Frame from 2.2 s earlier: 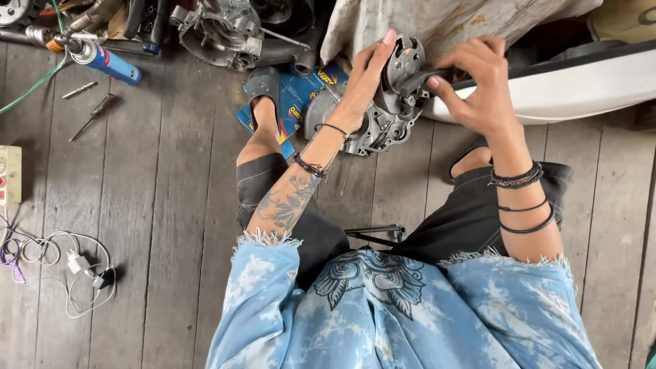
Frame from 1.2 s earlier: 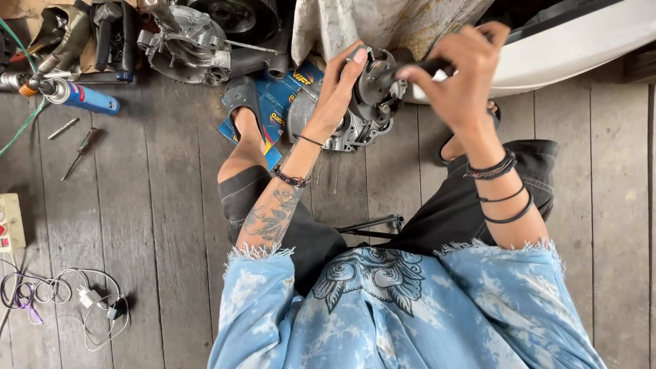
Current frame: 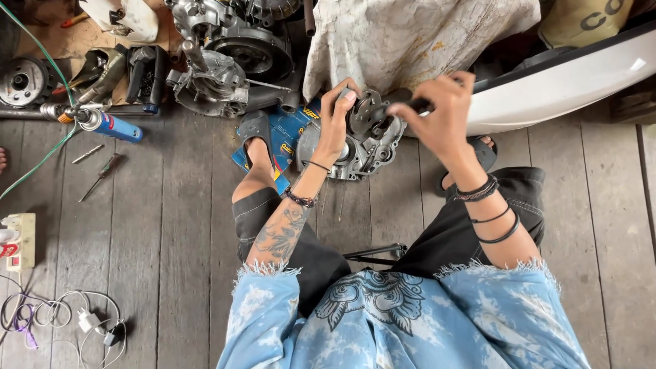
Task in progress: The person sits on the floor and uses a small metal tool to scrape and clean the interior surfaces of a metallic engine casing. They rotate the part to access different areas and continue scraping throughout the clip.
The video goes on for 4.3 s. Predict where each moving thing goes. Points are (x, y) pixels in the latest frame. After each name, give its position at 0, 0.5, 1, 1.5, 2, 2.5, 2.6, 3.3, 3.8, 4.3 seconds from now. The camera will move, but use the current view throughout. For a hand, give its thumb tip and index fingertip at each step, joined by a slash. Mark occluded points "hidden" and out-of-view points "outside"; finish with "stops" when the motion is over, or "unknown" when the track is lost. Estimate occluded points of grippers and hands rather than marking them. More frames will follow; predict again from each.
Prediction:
rounded gray metal engine part: (362, 113) (364, 115) (357, 110) (357, 112) (356, 112) (356, 108) (354, 112) (356, 114) (338, 98) (352, 105)
black-handled wire brush: (418, 105) (398, 131) (413, 106) (389, 125) (387, 125) (385, 121) (393, 116) (390, 123) (376, 135) (380, 136)
left hand: (351, 87)/(357, 104) (358, 89)/(360, 108) (347, 90)/(356, 92) (343, 87)/(353, 104) (347, 87)/(352, 106) (346, 87)/(344, 107) (349, 89)/(345, 107) (338, 89)/(351, 109) (310, 83)/(332, 91) (333, 85)/(342, 99)
right hand: (383, 111)/(413, 105) (366, 143)/(386, 130) (386, 103)/(410, 112) (375, 126)/(387, 129) (377, 122)/(384, 135) (376, 119)/(391, 133) (384, 107)/(400, 126) (381, 119)/(386, 126) (367, 126)/(378, 141) (371, 136)/(385, 142)

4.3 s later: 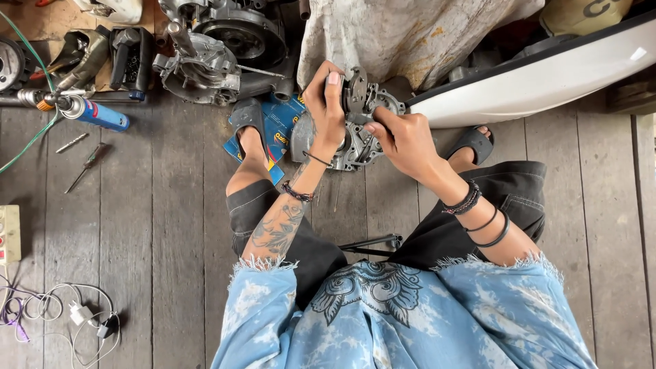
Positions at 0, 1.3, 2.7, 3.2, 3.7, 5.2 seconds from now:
rounded gray metal engine part: (352, 94) (363, 92) (370, 91) (368, 95) (366, 98) (363, 108)
black-handled wire brush: (379, 127) (393, 109) (402, 119) (395, 115) (386, 125) (412, 124)
left hand: (332, 73)/(341, 87) (370, 84)/(356, 88) (386, 101)/(365, 86) (384, 97)/(367, 87) (364, 82)/(359, 91) (356, 73)/(357, 100)
right hand: (370, 127)/(384, 132) (391, 103)/(399, 123) (402, 101)/(400, 127) (400, 101)/(389, 131) (387, 113)/(377, 139) (386, 130)/(406, 131)

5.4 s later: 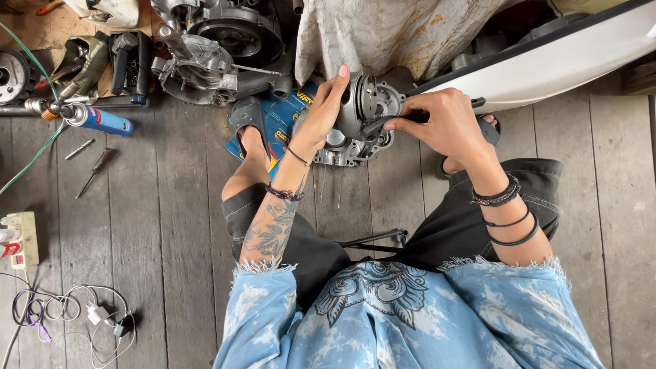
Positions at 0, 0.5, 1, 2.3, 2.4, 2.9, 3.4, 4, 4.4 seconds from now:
rounded gray metal engine part: (357, 105) (359, 114) (350, 111) (350, 120) (345, 119) (354, 112) (357, 115) (347, 110) (347, 111)
black-handled wire brush: (414, 116) (407, 123) (415, 108) (410, 113) (404, 123) (412, 108) (411, 108) (401, 113) (392, 126)
left hand: (346, 68)/(350, 72) (352, 79)/(370, 89) (343, 72)/(365, 90) (338, 81)/(367, 103) (334, 82)/(361, 101) (336, 77)/(356, 80) (347, 82)/(346, 110) (330, 80)/(335, 105) (335, 81)/(340, 104)
right hand: (385, 124)/(409, 125) (383, 137)/(392, 131) (388, 114)/(402, 117) (380, 114)/(395, 127) (376, 126)/(394, 137) (386, 108)/(400, 121) (385, 106)/(400, 122) (373, 113)/(389, 124) (368, 128)/(382, 135)

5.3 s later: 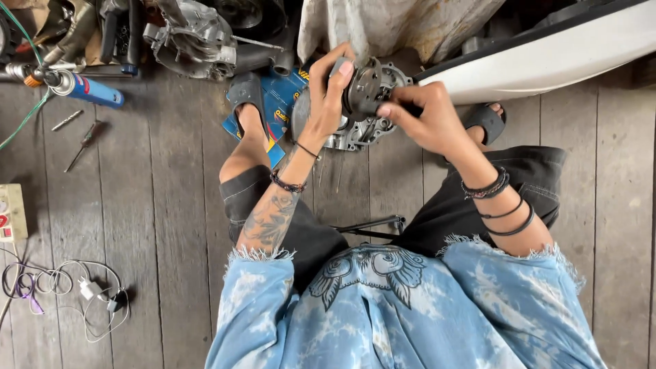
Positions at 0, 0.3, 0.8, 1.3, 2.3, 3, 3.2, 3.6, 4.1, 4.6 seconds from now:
rounded gray metal engine part: (360, 88) (353, 82) (348, 94) (349, 101) (364, 124) (374, 115) (375, 95) (387, 72) (374, 63) (377, 71)
black-handled wire brush: (405, 107) (409, 88) (418, 90) (412, 101) (425, 103) (420, 93) (426, 86) (448, 67) (462, 60) (441, 66)
left hand: (347, 59)/(350, 73) (357, 71)/(345, 80) (368, 102)/(345, 82) (369, 115)/(345, 84) (380, 153)/(365, 110) (399, 137)/(371, 102) (405, 128)/(383, 55) (396, 98)/(388, 57) (392, 92)/(362, 36) (401, 100)/(359, 38)
right hand: (383, 99)/(403, 113) (396, 78)/(416, 106) (398, 88)/(428, 109) (390, 97)/(422, 116) (411, 89)/(423, 110) (386, 93)/(407, 110) (393, 81)/(407, 101) (420, 56)/(448, 81) (450, 44)/(454, 53) (413, 61)/(433, 67)

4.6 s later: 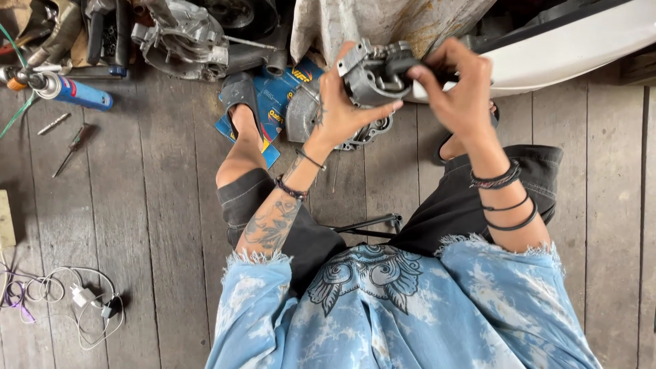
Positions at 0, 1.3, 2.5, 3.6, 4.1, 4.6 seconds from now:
rounded gray metal engine part: (373, 76) (362, 67) (378, 85) (355, 68) (344, 62) (347, 66)
black-handled wire brush: (437, 71) (474, 51) (468, 54) (457, 76) (444, 81) (423, 92)
left hand: (397, 105)/(354, 43) (391, 93)/(353, 36) (399, 106)/(391, 67) (355, 93)/(344, 41) (325, 57)/(350, 47) (337, 59)/(351, 62)
right hand: (408, 66)/(428, 72) (447, 33)/(466, 51) (439, 57)/(452, 54) (431, 68)/(438, 77) (418, 79)/(426, 78) (395, 95)/(404, 93)

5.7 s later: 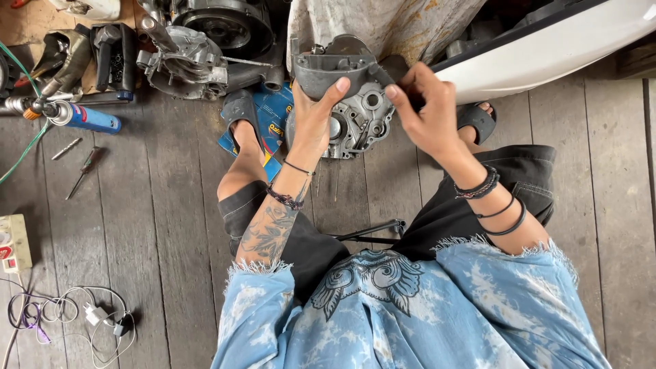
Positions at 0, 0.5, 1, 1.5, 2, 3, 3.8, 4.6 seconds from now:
rounded gray metal engine part: (333, 68) (340, 70) (330, 70) (318, 65) (315, 61) (331, 86) (321, 89) (324, 83)
black-handled wire brush: (404, 96) (392, 112) (380, 123) (382, 116) (380, 112) (395, 88) (393, 85) (371, 102)
left hand: (346, 81)/(325, 59) (374, 94)/(333, 58) (361, 90)/(323, 56) (336, 62)/(309, 42) (293, 53)/(323, 37) (310, 61)/(331, 63) (296, 74)/(316, 65) (307, 69)/(297, 85)
right hand: (387, 87)/(402, 97) (391, 82)/(380, 107) (374, 99)/(367, 123) (362, 107)/(365, 126) (362, 104)/(361, 95) (372, 99)/(383, 88) (366, 98)/(387, 82) (344, 117)/(369, 102)

